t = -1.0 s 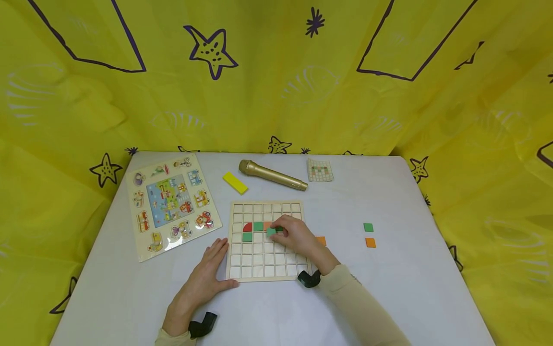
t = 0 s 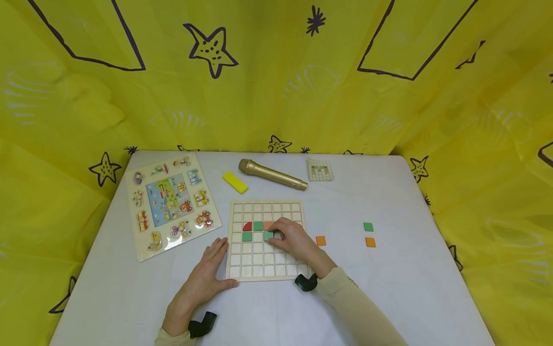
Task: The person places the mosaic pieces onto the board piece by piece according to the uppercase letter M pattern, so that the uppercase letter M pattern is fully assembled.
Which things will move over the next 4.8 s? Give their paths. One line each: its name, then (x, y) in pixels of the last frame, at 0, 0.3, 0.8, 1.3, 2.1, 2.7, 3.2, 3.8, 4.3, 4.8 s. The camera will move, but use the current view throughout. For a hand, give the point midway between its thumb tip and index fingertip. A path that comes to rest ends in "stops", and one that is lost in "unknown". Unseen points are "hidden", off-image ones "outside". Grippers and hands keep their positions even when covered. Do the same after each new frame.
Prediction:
right hand: (271, 239) (271, 239) (270, 239) (270, 239) (277, 233) (306, 221) (331, 214) (363, 212) (374, 219) (376, 223)

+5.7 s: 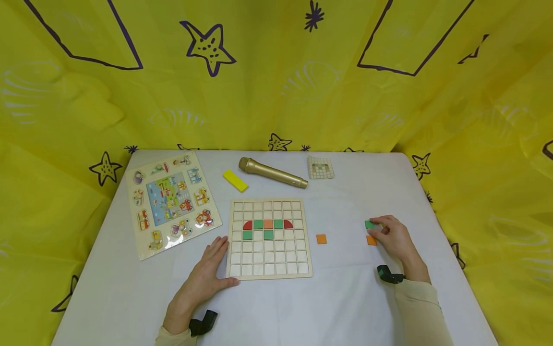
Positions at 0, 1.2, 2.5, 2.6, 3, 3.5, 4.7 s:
green square tile: (370, 225) (368, 224) (346, 207) (340, 205) (322, 203) (300, 213) (289, 232)
right hand: (376, 227) (373, 226) (350, 209) (344, 208) (325, 205) (302, 216) (291, 236)

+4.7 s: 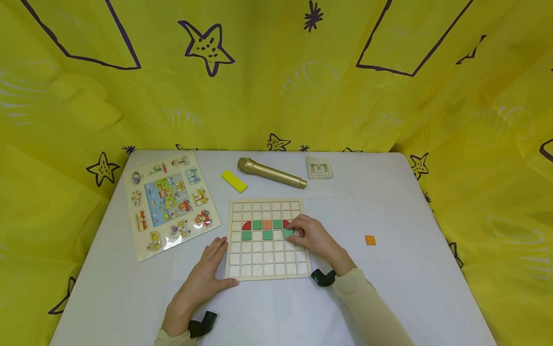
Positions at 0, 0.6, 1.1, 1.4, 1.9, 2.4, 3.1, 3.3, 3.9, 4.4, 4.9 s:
right hand: (290, 236) (291, 237) (291, 236) (295, 233) (311, 222) (322, 223) (326, 237) (326, 239) (325, 241) (325, 239) (324, 234)

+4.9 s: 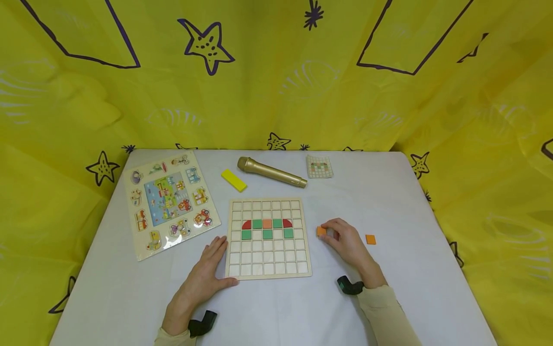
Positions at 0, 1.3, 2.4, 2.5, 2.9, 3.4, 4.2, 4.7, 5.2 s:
orange square tile: (321, 231) (292, 221) (250, 244) (250, 245) stops
right hand: (325, 234) (294, 224) (252, 246) (251, 246) (249, 249) (248, 249) (248, 248) (250, 246) (264, 235)

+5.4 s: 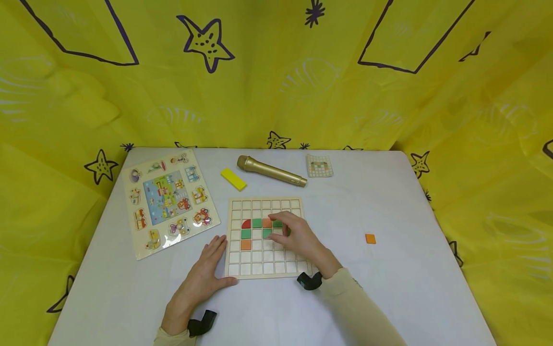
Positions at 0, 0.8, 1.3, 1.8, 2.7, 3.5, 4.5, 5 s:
orange square tile: (370, 238) (370, 238) hidden hidden (370, 238) (369, 237) (359, 216) (333, 205)
right hand: (273, 229) (310, 218) (335, 219) (365, 223) (378, 239) (375, 239) (365, 218) (339, 208)

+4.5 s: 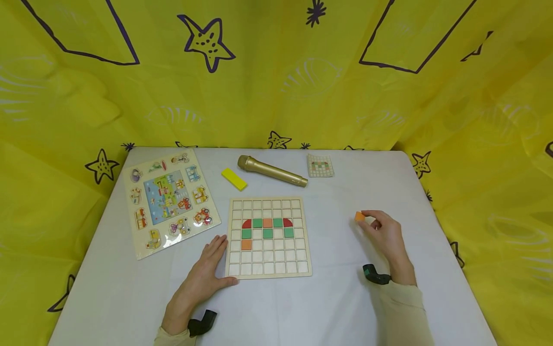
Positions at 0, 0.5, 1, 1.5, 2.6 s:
orange square tile: (359, 216) (334, 206) (313, 212) (293, 230) (290, 244)
right hand: (366, 219) (340, 209) (318, 214) (296, 232) (294, 246)

